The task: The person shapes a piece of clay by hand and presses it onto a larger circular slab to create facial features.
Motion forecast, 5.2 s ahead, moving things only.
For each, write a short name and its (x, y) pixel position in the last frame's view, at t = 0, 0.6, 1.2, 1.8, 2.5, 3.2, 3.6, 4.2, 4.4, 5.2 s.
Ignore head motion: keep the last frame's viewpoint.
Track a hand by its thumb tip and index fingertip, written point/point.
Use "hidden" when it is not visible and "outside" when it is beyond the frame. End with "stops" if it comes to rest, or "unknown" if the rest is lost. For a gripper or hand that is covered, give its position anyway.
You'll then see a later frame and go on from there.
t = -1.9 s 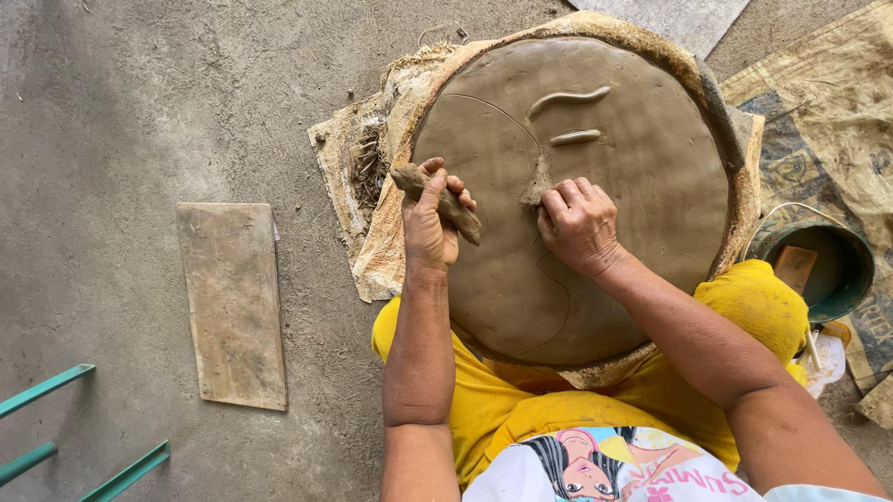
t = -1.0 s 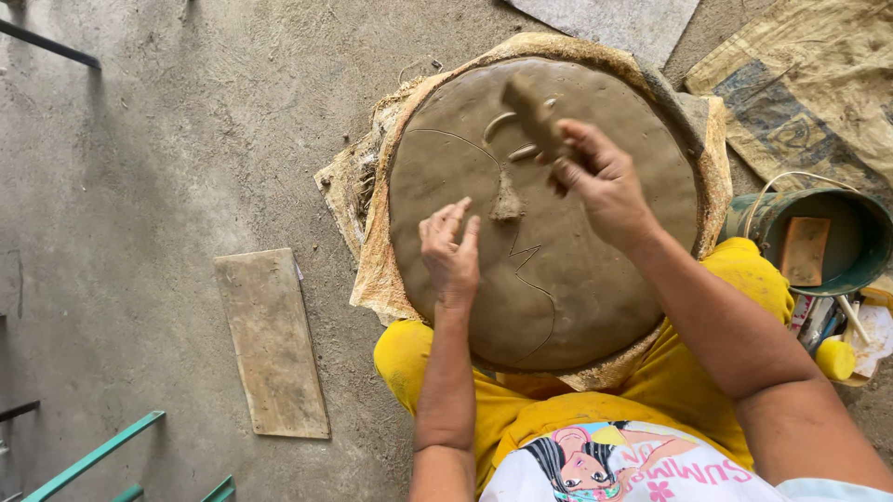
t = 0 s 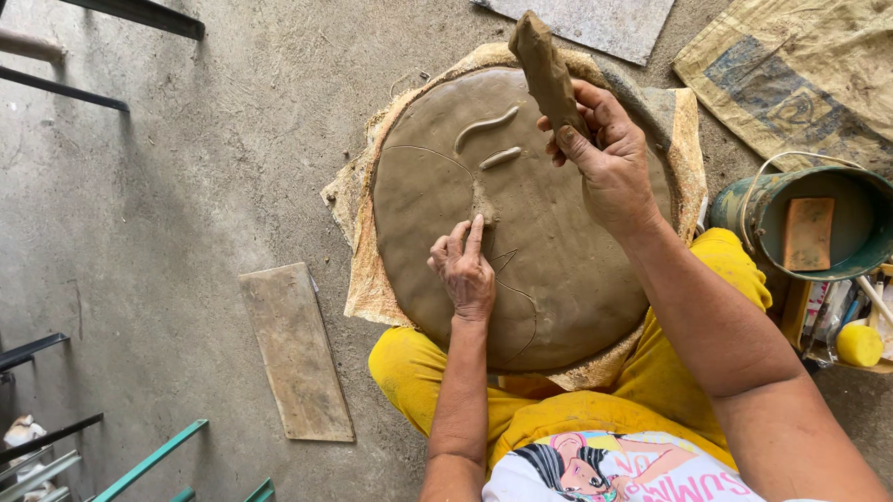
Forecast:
thick roll of clay: (550, 78) (514, 142) (512, 161) (381, 247) (382, 239) (386, 236) stops
left hand: (474, 248)/(479, 219) (401, 226)/(395, 211) (405, 220)/(403, 203) (356, 222)/(364, 220) (362, 215)/(362, 213) (368, 212)/(367, 209) (371, 210)/(371, 208) stops
right hand: (561, 128)/(562, 86) (543, 172)/(530, 141) (534, 195)/(527, 158) (496, 188)/(491, 177) (503, 186)/(495, 178) (501, 187)/(495, 180) (500, 188)/(493, 183) (496, 191)/(489, 185) (496, 191)/(489, 185) (517, 205)/(478, 201)

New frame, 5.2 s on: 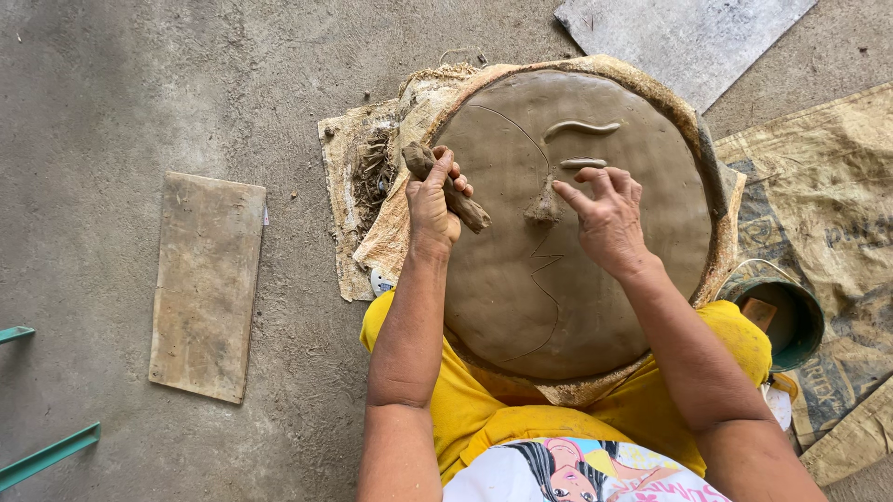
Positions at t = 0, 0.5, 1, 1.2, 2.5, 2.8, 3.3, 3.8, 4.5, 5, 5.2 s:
left hand: (446, 155)/(443, 151) (447, 155)/(443, 152) (449, 157)/(445, 153) (454, 158)/(445, 153) (420, 158)/(422, 147) (429, 158)/(429, 147) (424, 159)/(425, 145) (432, 155)/(433, 141) (433, 155)/(439, 143) stops
right hand: (586, 209)/(555, 189) (585, 204)/(549, 183) (589, 201)/(549, 171) (586, 207)/(550, 181) (565, 233)/(555, 221) (543, 226)/(539, 210) (535, 219)/(534, 209) (526, 271)/(541, 235) (511, 264)/(544, 225) stops

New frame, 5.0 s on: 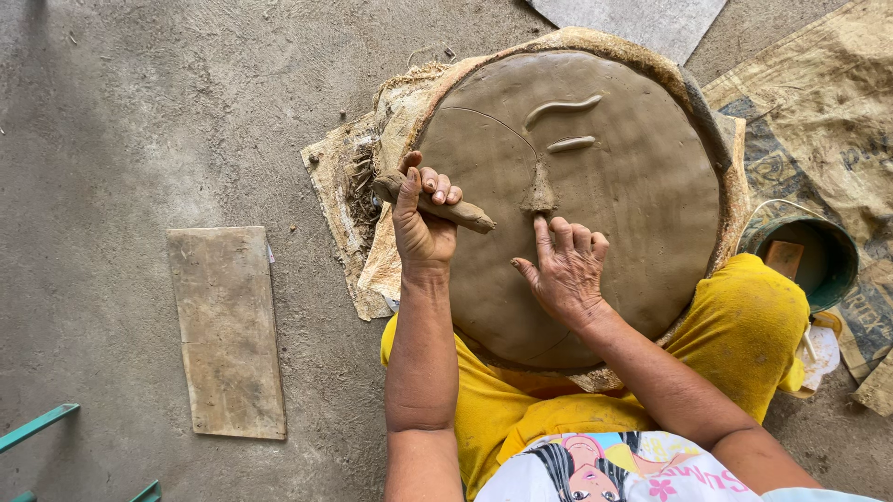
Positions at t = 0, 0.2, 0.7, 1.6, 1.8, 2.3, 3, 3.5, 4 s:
right hand: (516, 264)/(541, 216) (516, 266)/(538, 218) (522, 267)/(544, 223) (515, 268)/(540, 218) (517, 263)/(541, 214) (510, 263)/(528, 215) (507, 254)/(523, 207) (505, 250)/(519, 207) (522, 262)/(525, 222)

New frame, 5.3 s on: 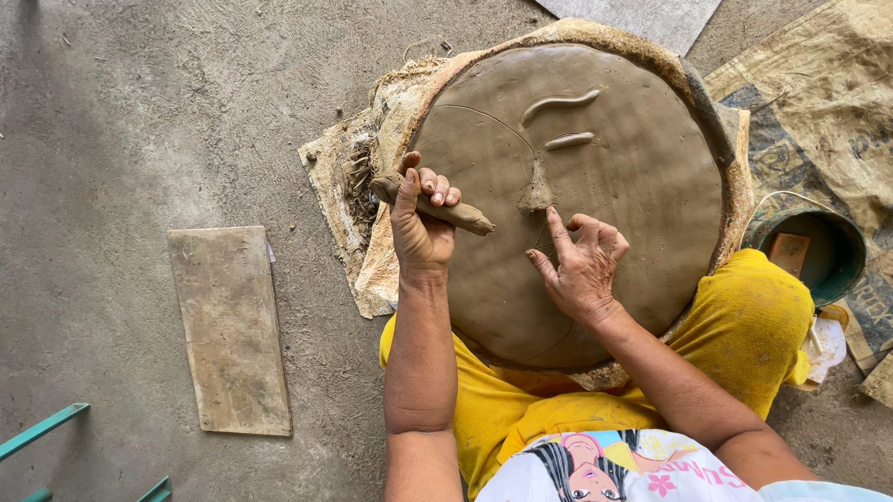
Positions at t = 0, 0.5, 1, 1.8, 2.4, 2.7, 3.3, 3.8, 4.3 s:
thick roll of clay: (433, 204) (433, 204) (435, 206) (435, 204) (502, 222) (513, 216) (530, 190) (525, 192) (519, 206)
left hand: (410, 174)/(414, 157) (409, 175)/(415, 157) (415, 176)/(418, 158) (414, 175)/(416, 156) (501, 196)/(499, 170) (509, 207)/(512, 164) (522, 219)/(515, 149) (524, 208)/(518, 153) (508, 198)/(510, 159)
right hand: (530, 256)/(552, 215) (525, 264)/(545, 223) (517, 264)/(534, 222) (546, 240)/(555, 201) (543, 247)/(528, 219) (556, 244)/(542, 223) (571, 211)/(571, 186) (574, 208)/(569, 187) (555, 228)/(557, 208)

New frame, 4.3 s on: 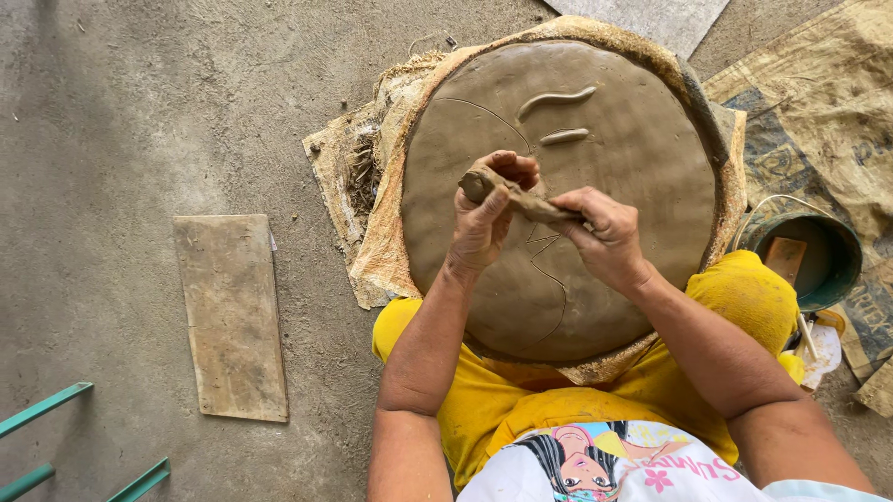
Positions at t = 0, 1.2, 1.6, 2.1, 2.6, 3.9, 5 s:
thick roll of clay: (513, 197) (394, 179) (461, 181) (461, 182) (453, 201) stops
short lump of clay: hidden (622, 156) (602, 166) (585, 174) (550, 200) (560, 203) (598, 176)
left hand: (503, 189)/(507, 153) (359, 179)/(375, 147) (474, 180)/(457, 156) (474, 198)/(453, 165) (555, 221)/(552, 186) (551, 230)/(539, 185) (446, 180)/(446, 172)
right hand: (551, 221)/(553, 202) (628, 173)/(632, 151) (625, 171)/(617, 156) (599, 192)/(605, 162) (566, 211)/(566, 188) (578, 204)/(571, 191) (598, 179)/(597, 159)

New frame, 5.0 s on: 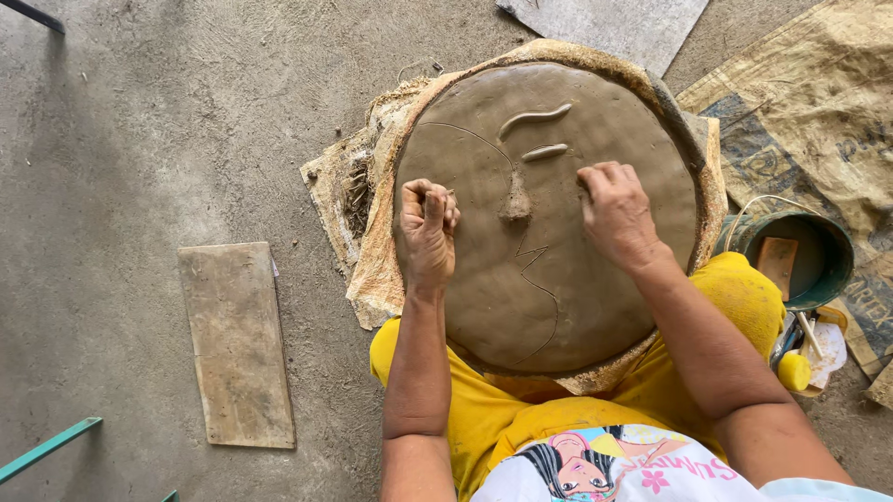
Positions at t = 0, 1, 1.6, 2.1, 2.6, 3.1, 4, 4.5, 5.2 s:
small thin clay coil: (435, 198) hidden hidden hidden (575, 298) (565, 274) (549, 235) (537, 236) (533, 228)
left hand: (436, 197)/(436, 190) (613, 318)/(637, 253) (636, 315)/(651, 268) (587, 276)/(624, 230) (548, 242)/(587, 207) (585, 272)/(603, 234) (555, 253)/(553, 228) (543, 248)/(527, 222) (532, 242)/(525, 223)
right hand: (585, 190)/(582, 171) (655, 308)/(679, 233) (657, 343)/(678, 268) (630, 338)/(649, 266) (592, 282)/(623, 232) (610, 286)/(627, 229) (573, 217)/(567, 193) (563, 217)/(556, 208) (560, 223)/(554, 209)

